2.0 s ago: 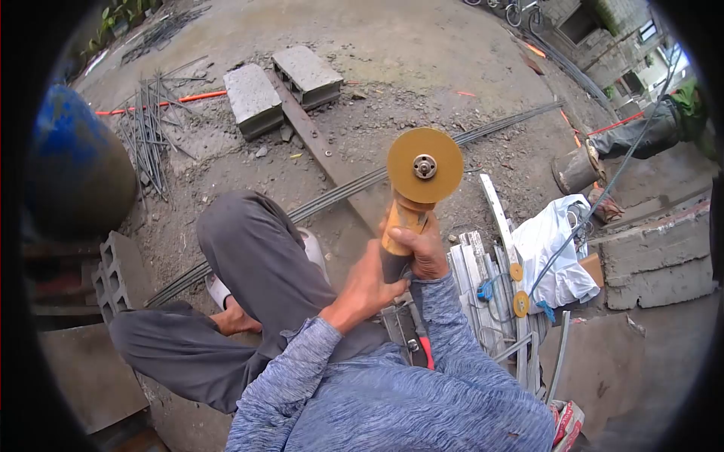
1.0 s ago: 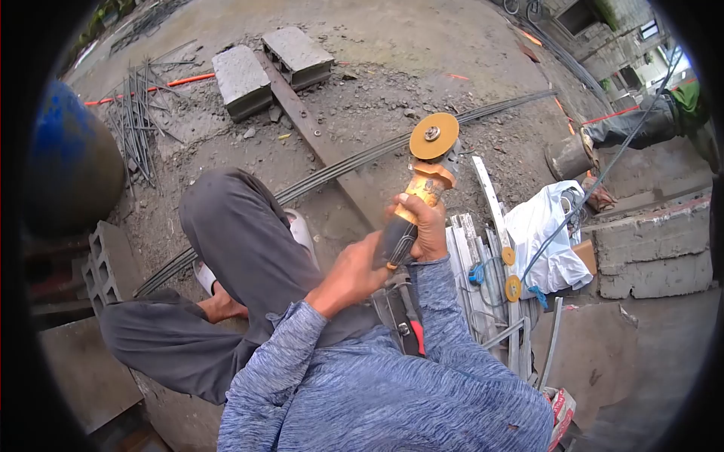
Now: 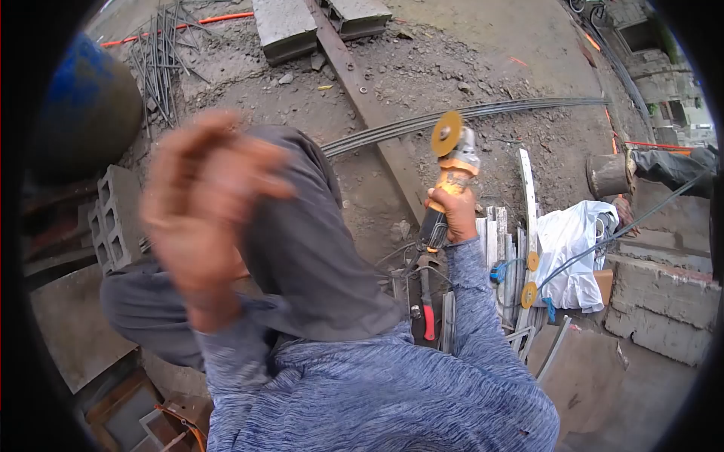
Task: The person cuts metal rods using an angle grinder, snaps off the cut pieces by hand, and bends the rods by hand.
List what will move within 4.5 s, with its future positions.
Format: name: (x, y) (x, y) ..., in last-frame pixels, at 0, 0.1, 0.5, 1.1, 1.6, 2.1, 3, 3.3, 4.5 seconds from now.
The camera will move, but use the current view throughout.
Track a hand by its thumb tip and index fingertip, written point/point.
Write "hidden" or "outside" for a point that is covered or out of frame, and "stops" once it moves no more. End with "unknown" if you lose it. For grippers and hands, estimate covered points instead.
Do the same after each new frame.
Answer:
orange angle grinder: (451, 183) (434, 181) (404, 154) (400, 144) (401, 143) (400, 142) (402, 145) (403, 146) (405, 154)
left hand: (242, 169)/(232, 115) (173, 109)/(176, 94) (294, 180)/(278, 156) (294, 175)/(281, 164) (294, 174)/(282, 164) (293, 176)/(281, 163) (279, 172)/(280, 166) stops
right hand: (433, 190)/(440, 186) (419, 191)/(426, 185) (394, 167)/(399, 162) (393, 158)/(397, 153) (394, 157)/(399, 150) (393, 156)/(397, 151) (394, 160)/(396, 154) (394, 160)/(397, 155) (399, 170)/(402, 163)

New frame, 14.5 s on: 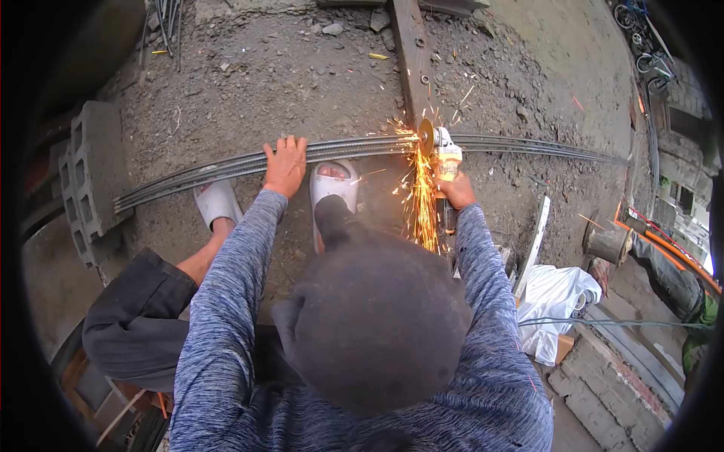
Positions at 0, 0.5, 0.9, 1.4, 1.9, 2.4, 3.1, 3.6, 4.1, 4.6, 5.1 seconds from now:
orange angle grinder: (448, 167) (447, 170) (448, 174) (446, 185) (447, 175) (447, 168) (447, 171) (447, 178) (453, 221) (524, 244) (542, 288)
left hand: (298, 153)/(300, 145) (300, 151)/(299, 146) (300, 152)/(300, 146) (300, 152)/(300, 147) (300, 152)/(300, 145) (298, 154)/(299, 147) (300, 152)/(300, 146) (299, 152)/(300, 146) (299, 163)/(299, 138) (564, 246)/(567, 212) (494, 321)/(494, 311)
right hand: (433, 182)/(437, 176) (434, 186)/(438, 178) (434, 188)/(437, 181) (434, 201)/(440, 193) (433, 190)/(437, 184) (432, 184)/(436, 179) (433, 186)/(437, 181) (433, 193)/(438, 187) (437, 232)/(440, 226) (525, 241)/(515, 232) (541, 269)/(528, 260)

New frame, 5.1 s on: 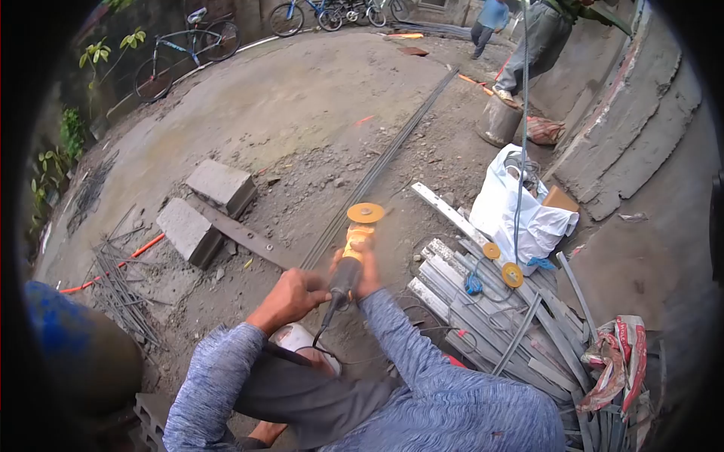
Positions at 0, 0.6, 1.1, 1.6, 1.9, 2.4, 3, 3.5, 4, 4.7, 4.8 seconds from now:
orange angle grinder: (355, 249) (360, 260) (361, 260) (364, 261) (388, 279) (393, 282) (384, 276) stops
left hand: (326, 299)/(323, 296) (330, 305)/(324, 302) (332, 309)/(325, 306) (328, 314)/(320, 303) (229, 318)/(225, 307) (137, 426)/(138, 425) (154, 441)/(156, 442) (161, 433)/(162, 435) (229, 363)/(225, 360) (256, 369)/(246, 364) (252, 364)/(242, 359)
right hand: (355, 242)/(343, 251) (361, 251)/(348, 256) (360, 252)/(347, 256) (364, 257)/(351, 267) (383, 274)/(379, 276) (385, 277)/(386, 278) (381, 273)/(380, 277) (382, 274)/(382, 280) (380, 281)/(384, 284) (338, 289)/(343, 286) (329, 291)/(332, 289)

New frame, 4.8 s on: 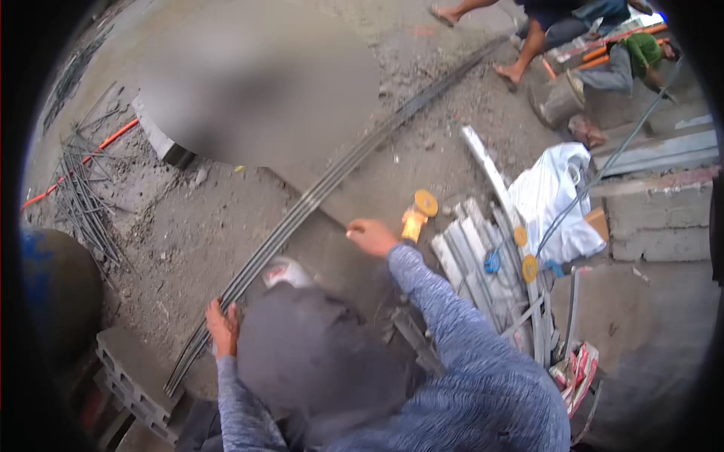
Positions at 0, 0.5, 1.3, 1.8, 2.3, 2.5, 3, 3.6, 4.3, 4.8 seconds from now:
short steel rod piece: hidden hidden (226, 291) (240, 270) (240, 270) (239, 273) (234, 276) (210, 219) (223, 287) (71, 259)
left hand: (232, 309)/(220, 301) (225, 294)/(223, 296) (226, 297)/(221, 300) (219, 297)/(212, 298) (217, 295)/(212, 304) (220, 295)/(217, 309) (215, 296)/(213, 312) (205, 225)/(187, 238) (215, 308)/(215, 316) (60, 237)/(56, 239)
right hand: (349, 234)/(351, 230) (328, 166)/(330, 162) (332, 172)/(342, 161) (333, 172)/(342, 158) (328, 168)/(340, 159) (328, 172)/(343, 160) stops

